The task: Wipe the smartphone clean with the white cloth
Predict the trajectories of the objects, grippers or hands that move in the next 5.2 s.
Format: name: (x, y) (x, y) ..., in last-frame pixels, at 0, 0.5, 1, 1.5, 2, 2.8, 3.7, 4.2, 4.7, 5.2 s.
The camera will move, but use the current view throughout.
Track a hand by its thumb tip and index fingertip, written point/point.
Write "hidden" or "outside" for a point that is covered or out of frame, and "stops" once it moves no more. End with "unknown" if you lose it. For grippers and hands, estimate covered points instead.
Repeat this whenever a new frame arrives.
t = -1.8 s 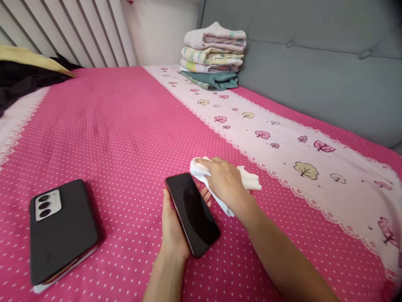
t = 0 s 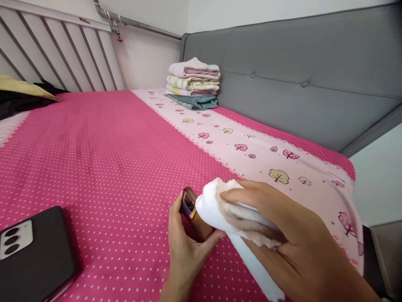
smartphone with iridescent back: hidden hidden (193, 205) (195, 199) (192, 208) (188, 216) (197, 203) (196, 203) (197, 198) (199, 203)
white cloth: (234, 220) (216, 203) (217, 210) (224, 193) (224, 220) (221, 208) (216, 217) (213, 218) (224, 239) (224, 208)
right hand: (245, 223)/(223, 201) (206, 214)/(202, 176) (218, 203)/(207, 175) (222, 184)/(211, 164) (212, 203)/(197, 190) (210, 192)/(204, 178) (200, 201)/(192, 189) (194, 209)/(188, 192) (205, 236)/(206, 230) (211, 195)/(209, 186)

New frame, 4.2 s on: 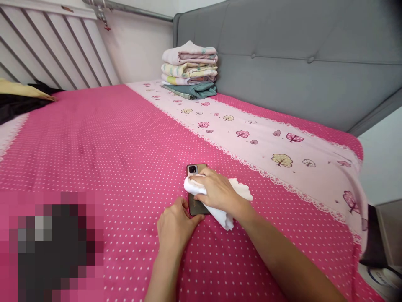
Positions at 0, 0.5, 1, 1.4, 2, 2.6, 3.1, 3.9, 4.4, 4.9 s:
white cloth: (215, 203) (226, 222) (226, 194) stops
right hand: (196, 196)/(189, 180) (208, 219)/(208, 215) (213, 182)/(210, 174) (212, 178)/(210, 166) stops

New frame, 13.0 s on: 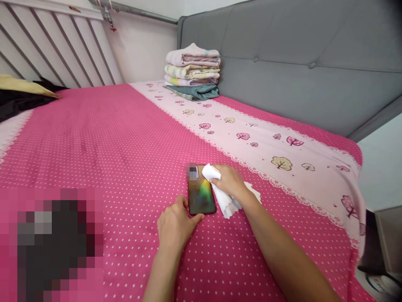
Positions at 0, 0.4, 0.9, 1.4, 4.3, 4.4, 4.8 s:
left hand: (198, 214)/(187, 209) (197, 214)/(187, 210) (198, 214)/(187, 209) (197, 215)/(188, 210) (135, 230)/(144, 280) (146, 208)/(153, 230) (175, 193)/(172, 189)

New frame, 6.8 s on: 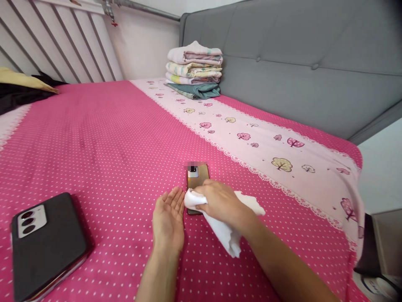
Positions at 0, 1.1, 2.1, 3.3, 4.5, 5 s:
smartphone with iridescent back: (198, 185) (198, 185) (198, 185) (197, 189) (198, 190) (193, 193)
white cloth: (221, 223) (212, 188) (226, 205) (219, 191) (218, 180) (214, 180)
left hand: (167, 195)/(177, 187) (173, 194)/(180, 188) (179, 192)/(183, 187) (209, 209)/(191, 187) (198, 203)/(198, 186) (196, 199)/(194, 186)
right hand: (197, 204)/(195, 198) (203, 170)/(199, 164) (209, 196)/(204, 185) (204, 178)/(208, 168) (218, 171)/(207, 151) (212, 176)/(199, 157)

